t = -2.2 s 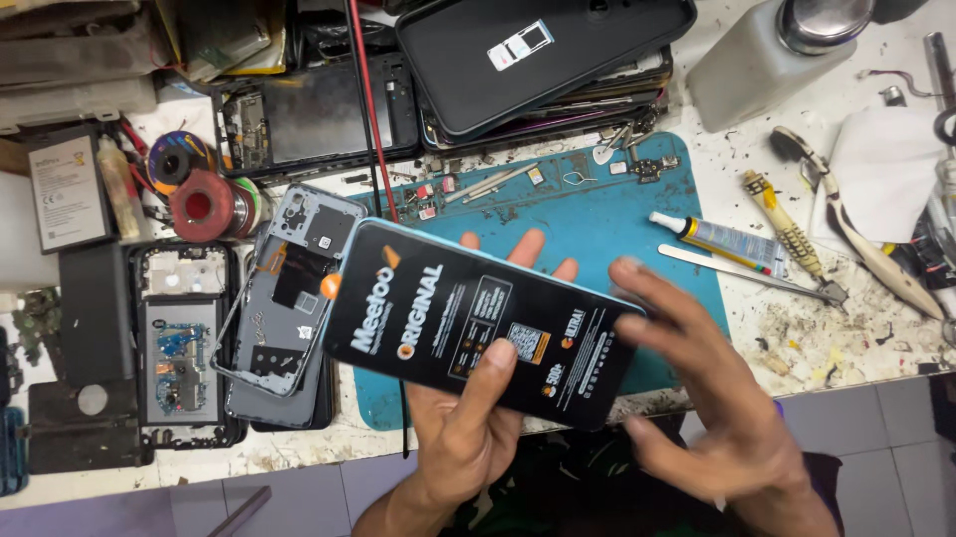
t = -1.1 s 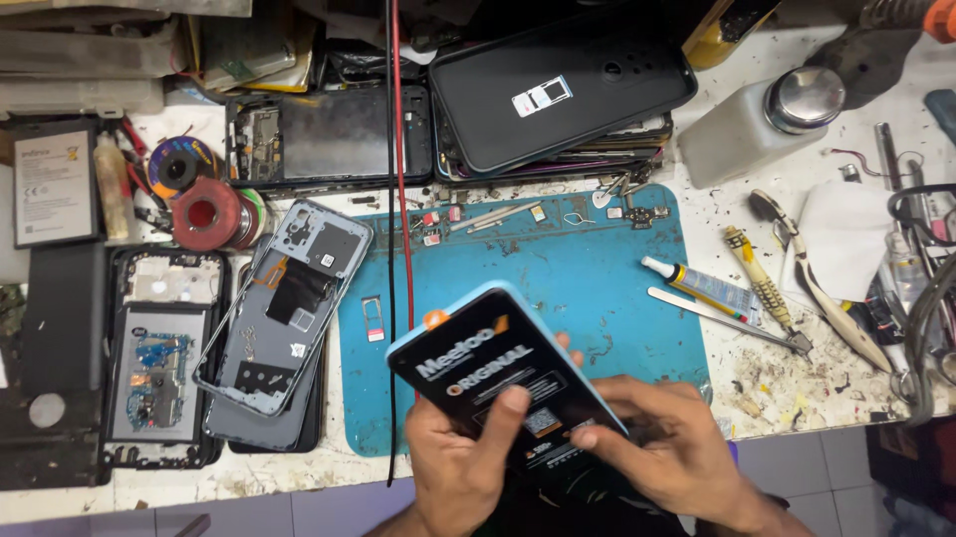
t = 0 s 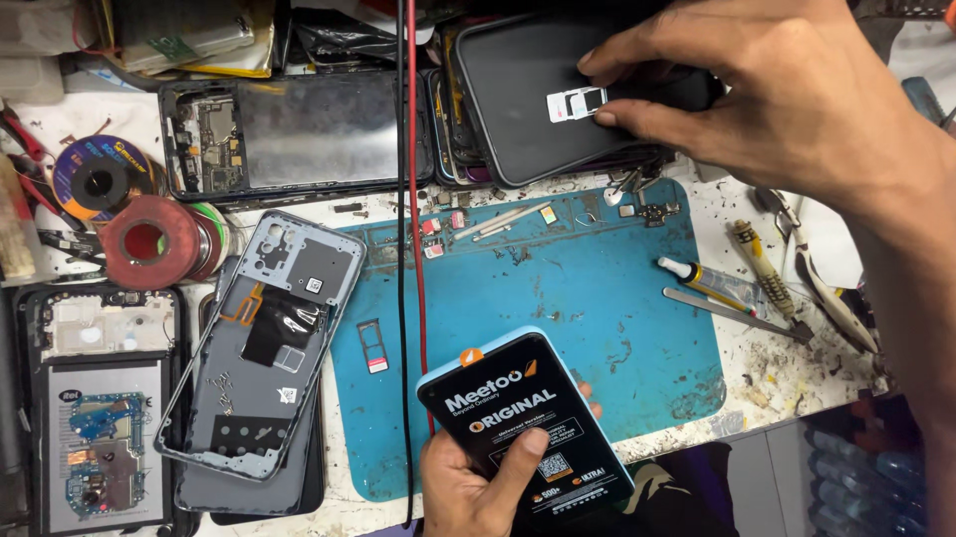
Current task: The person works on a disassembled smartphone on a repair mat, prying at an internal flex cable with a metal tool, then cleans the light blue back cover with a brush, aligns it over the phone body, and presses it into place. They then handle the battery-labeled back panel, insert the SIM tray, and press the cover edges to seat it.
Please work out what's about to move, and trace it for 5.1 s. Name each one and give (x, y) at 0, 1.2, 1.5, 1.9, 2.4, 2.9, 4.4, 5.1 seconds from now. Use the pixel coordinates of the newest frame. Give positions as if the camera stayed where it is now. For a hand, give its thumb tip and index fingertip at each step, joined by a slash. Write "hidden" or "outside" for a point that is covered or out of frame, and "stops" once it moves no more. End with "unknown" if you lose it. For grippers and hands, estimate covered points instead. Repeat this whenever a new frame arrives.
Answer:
light blue smartphone with Meetoo screen film: (523, 433) (522, 421) (525, 420) (524, 420) (477, 491) (479, 505) (529, 506) (512, 454)
SIM tray with white card: (577, 103) (568, 84) (569, 84) (579, 81) (611, 351) (589, 378) (580, 387) (584, 371)
left hand: (543, 425)/(537, 366) (541, 424)/(543, 369) (546, 424)/(547, 372) (545, 422)/(545, 366) (500, 484)/(492, 425) (502, 502)/(491, 442) (547, 496)/(548, 439) (516, 445)/(511, 384)
right hand: (614, 112)/(603, 63) (607, 107)/(598, 70) (612, 118)/(605, 85) (625, 109)/(618, 81) (672, 377)/(633, 343) (663, 403)/(611, 368) (664, 419)/(592, 376) (614, 394)/(609, 367)

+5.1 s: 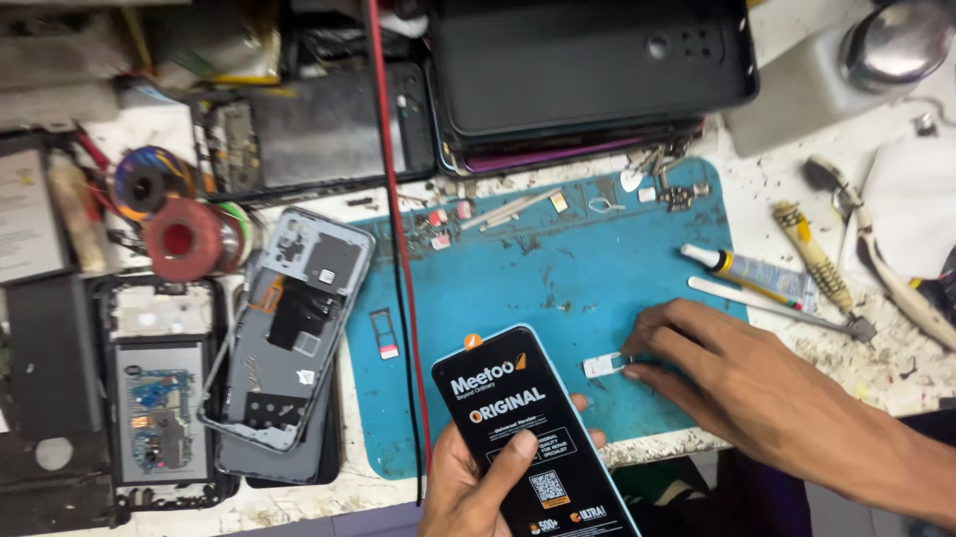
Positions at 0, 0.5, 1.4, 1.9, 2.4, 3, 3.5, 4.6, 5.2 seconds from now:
light blue smartphone with Meetoo screen film: (530, 445) (506, 445) (569, 523) outside outside outside outside outside (608, 449)
SIM tray with white card: (608, 364) (614, 363) (688, 360) (666, 520) outside outside outside (652, 517) hidden
left hand: (532, 435)/(534, 374) (509, 450)/(510, 372) (560, 536)/(563, 469) outside outside outside outside outside (614, 491)/(596, 453)
right hand: (641, 389)/(637, 360) (642, 372)/(636, 357) (711, 347)/(686, 328) (689, 502)/(684, 481) (675, 532)/(661, 508) outside/(664, 516) outside/(664, 529) outside/(670, 496) (698, 460)/(707, 412)

